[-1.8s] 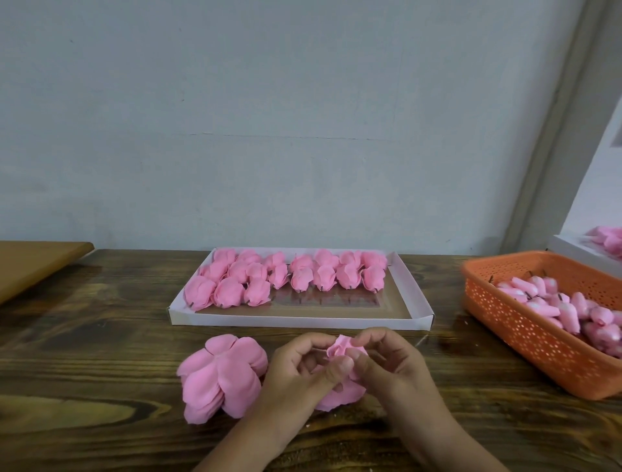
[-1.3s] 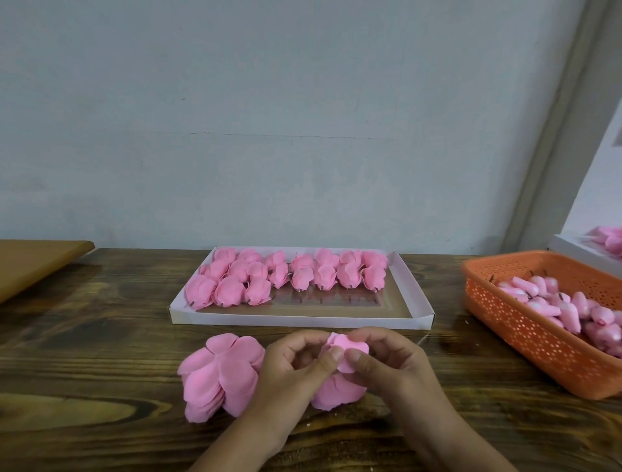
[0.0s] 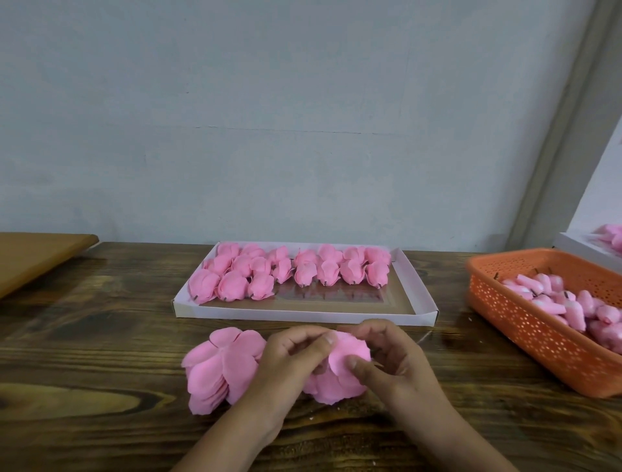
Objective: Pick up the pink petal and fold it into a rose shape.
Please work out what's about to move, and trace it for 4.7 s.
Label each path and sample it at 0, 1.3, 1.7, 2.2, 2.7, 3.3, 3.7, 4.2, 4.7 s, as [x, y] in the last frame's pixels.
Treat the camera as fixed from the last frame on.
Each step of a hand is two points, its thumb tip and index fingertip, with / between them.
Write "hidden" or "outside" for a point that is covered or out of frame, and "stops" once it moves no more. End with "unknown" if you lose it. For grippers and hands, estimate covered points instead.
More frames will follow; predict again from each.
pink foam rose: [347, 353] [351, 337] [325, 354] [306, 347] [310, 365] [316, 367] [319, 371] [276, 341] [286, 345]
pink five-lobed petal: [333, 384] [333, 384] [333, 384] [333, 384] [333, 384] [333, 384] [333, 384] [333, 384] [332, 362]
left hand: [329, 336]/[340, 337] [358, 350]/[343, 313] [367, 359]/[366, 348] [339, 314]/[342, 341] [339, 319]/[330, 365] [321, 313]/[317, 359] [322, 310]/[320, 358] [267, 295]/[270, 318] [279, 302]/[284, 328]
right hand: [345, 361]/[349, 337] [361, 340]/[343, 330] [351, 371]/[318, 353] [313, 390]/[310, 356] [312, 390]/[318, 409] [321, 387]/[328, 401] [325, 391]/[339, 406] [363, 340]/[364, 339] [355, 354]/[355, 335]

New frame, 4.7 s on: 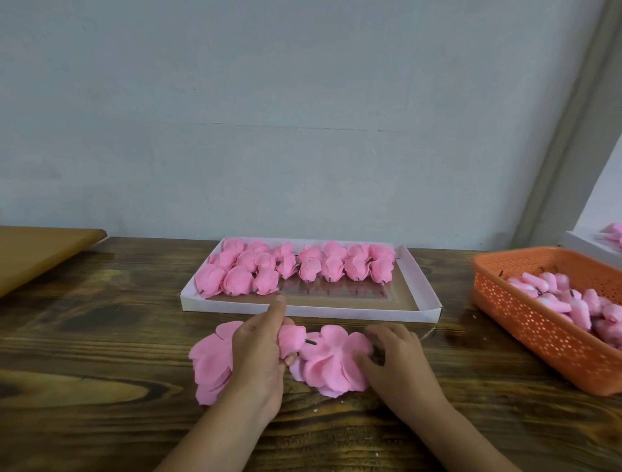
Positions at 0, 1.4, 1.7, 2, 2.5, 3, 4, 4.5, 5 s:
pink foam rose: [291, 339] [298, 344] [304, 346] [315, 356] [310, 352] [311, 353] [316, 354] [332, 341] [336, 337]
pink five-lobed petal: [336, 355] [360, 352] [347, 355] [338, 361] [334, 359] [334, 358] [321, 358] [337, 336] [341, 333]
left hand: [285, 296]/[290, 322] [291, 300]/[297, 330] [292, 299]/[305, 328] [300, 311]/[286, 354] [291, 312]/[279, 357] [293, 314]/[280, 357] [307, 302]/[329, 331] [318, 319]/[339, 321] [343, 323]/[344, 319]
right hand: [359, 349]/[359, 330] [377, 331]/[351, 333] [361, 348]/[338, 347] [353, 347]/[326, 337] [357, 341]/[325, 331] [361, 353]/[325, 334] [323, 368]/[324, 340] [351, 352]/[348, 334] [352, 350]/[345, 332]

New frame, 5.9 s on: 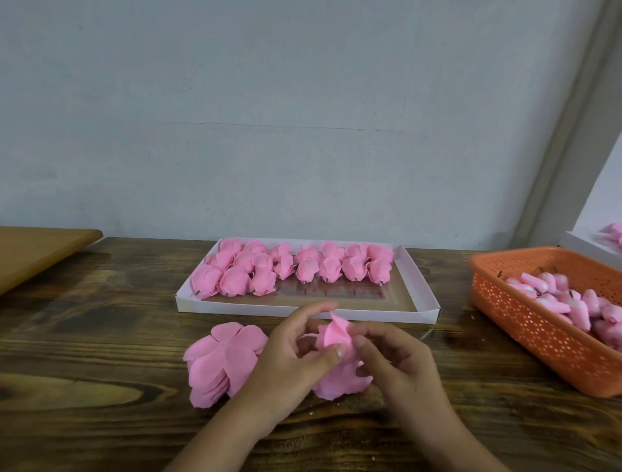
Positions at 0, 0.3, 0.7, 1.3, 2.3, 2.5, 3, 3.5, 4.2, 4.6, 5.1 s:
pink foam rose: [335, 339] [338, 341] [345, 340] [350, 338] [357, 331] [358, 328] [349, 335] [343, 342] [351, 335] stops
pink five-lobed petal: [336, 336] [339, 340] [346, 340] [353, 341] [350, 345] [352, 341] [344, 345] [344, 354] [348, 348] stops
left hand: [343, 348]/[339, 303] [342, 352]/[349, 318] [340, 356]/[345, 336] [325, 312]/[327, 297] [330, 323]/[343, 314] [345, 342]/[344, 339] [330, 339]/[346, 342] [329, 324]/[341, 321] [334, 332]/[342, 305] [337, 333]/[347, 323] [337, 340]/[346, 336]
right hand: [356, 342]/[347, 331] [353, 350]/[353, 350] [353, 348]/[363, 343] [359, 345]/[349, 333] [373, 329]/[342, 317] [374, 331]/[341, 316] [357, 346]/[333, 323] [348, 342]/[326, 330] [363, 346]/[334, 327] [357, 342]/[331, 330] [356, 341]/[333, 330]

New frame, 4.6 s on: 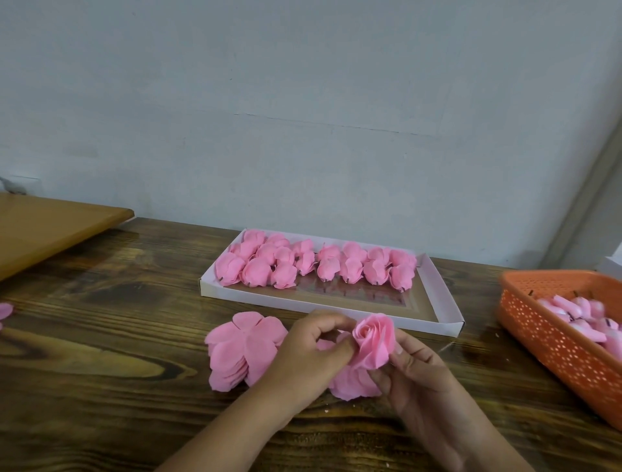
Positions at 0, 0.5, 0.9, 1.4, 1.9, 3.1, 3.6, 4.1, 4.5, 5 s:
pink foam rose: [373, 340] [372, 339] [371, 341] [365, 344] [392, 327] [369, 356] [345, 355] [334, 350] [333, 356] [335, 361]
pink five-lobed petal: [372, 352] [371, 351] [370, 354] [369, 355] [390, 338] hidden hidden hidden hidden hidden
left hand: [360, 334]/[371, 325] [359, 341]/[369, 338] [366, 341]/[348, 297] [350, 332]/[342, 303] [369, 341]/[360, 304] [413, 390]/[404, 354] [381, 342]/[392, 364] [367, 341]/[336, 368] [360, 315]/[352, 349] [358, 316]/[346, 352]
right hand: [381, 346]/[356, 330] [381, 345]/[357, 330] [378, 347]/[353, 338] [375, 350]/[351, 339] [398, 337]/[365, 317] [376, 390]/[336, 330] [342, 353]/[325, 383] [349, 385]/[344, 398] [334, 384]/[333, 384] [339, 396]/[343, 404]

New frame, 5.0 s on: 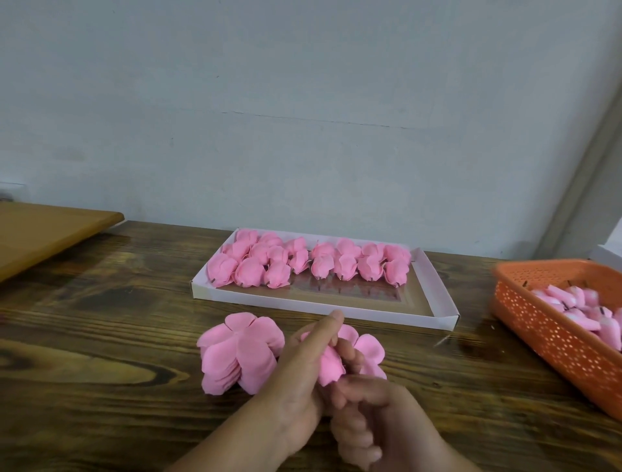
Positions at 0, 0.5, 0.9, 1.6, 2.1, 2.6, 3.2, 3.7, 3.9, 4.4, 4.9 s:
pink foam rose: [328, 360] [326, 366] [329, 367] [327, 369] [326, 369] [332, 359] [364, 336] [370, 343] [375, 347] [383, 353] [392, 357]
left hand: [350, 313]/[338, 350] [345, 318]/[338, 355] [344, 316]/[338, 352] [333, 318]/[332, 356] [331, 312]/[326, 350] [335, 306]/[343, 349] [393, 371]/[367, 299] [395, 374]/[373, 303] [391, 371]/[371, 304] [397, 397]/[375, 309] [398, 404]/[369, 307]
right hand: [333, 395]/[337, 404] [326, 388]/[324, 422] [336, 392]/[331, 418] [329, 389]/[321, 406] [325, 393]/[324, 417] [323, 386]/[327, 372] [371, 344]/[327, 330] [368, 351]/[327, 339] [374, 352]/[337, 338] [380, 346]/[342, 334] [391, 338]/[351, 337]

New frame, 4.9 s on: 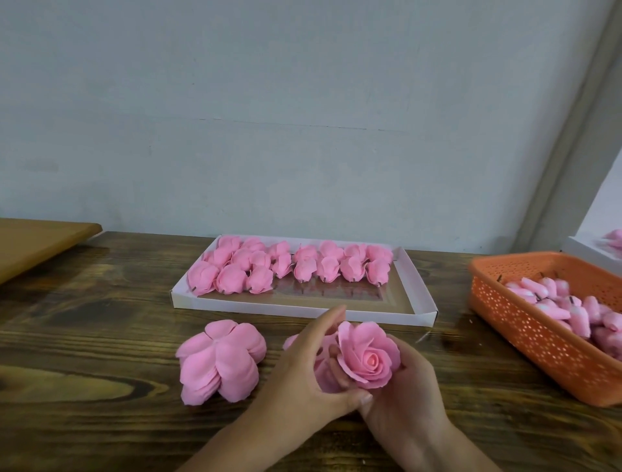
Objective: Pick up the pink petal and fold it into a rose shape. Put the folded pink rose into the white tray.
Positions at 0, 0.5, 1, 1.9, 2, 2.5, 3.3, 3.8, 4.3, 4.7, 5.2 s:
pink foam rose: [368, 356] [361, 364] [357, 364] [350, 371] [349, 370] [328, 339] [335, 347] [337, 298] [300, 270] [278, 278] [282, 274]
left hand: [375, 403]/[344, 308] [378, 406]/[376, 335] [373, 396]/[365, 317] [355, 377]/[366, 343] [355, 375]/[368, 345] [339, 340]/[327, 315] [342, 349]/[332, 324] [317, 338]/[330, 321] [280, 344]/[302, 318] [289, 356]/[315, 325] [293, 352]/[321, 328]
right hand: [368, 338]/[329, 339] [361, 336]/[324, 337] [352, 343]/[318, 340] [347, 339]/[311, 343] [349, 340]/[314, 344] [344, 362]/[341, 318] [340, 373]/[332, 340] [335, 305]/[338, 294] [306, 270]/[313, 259] [280, 285]/[286, 282] [288, 284]/[292, 278]

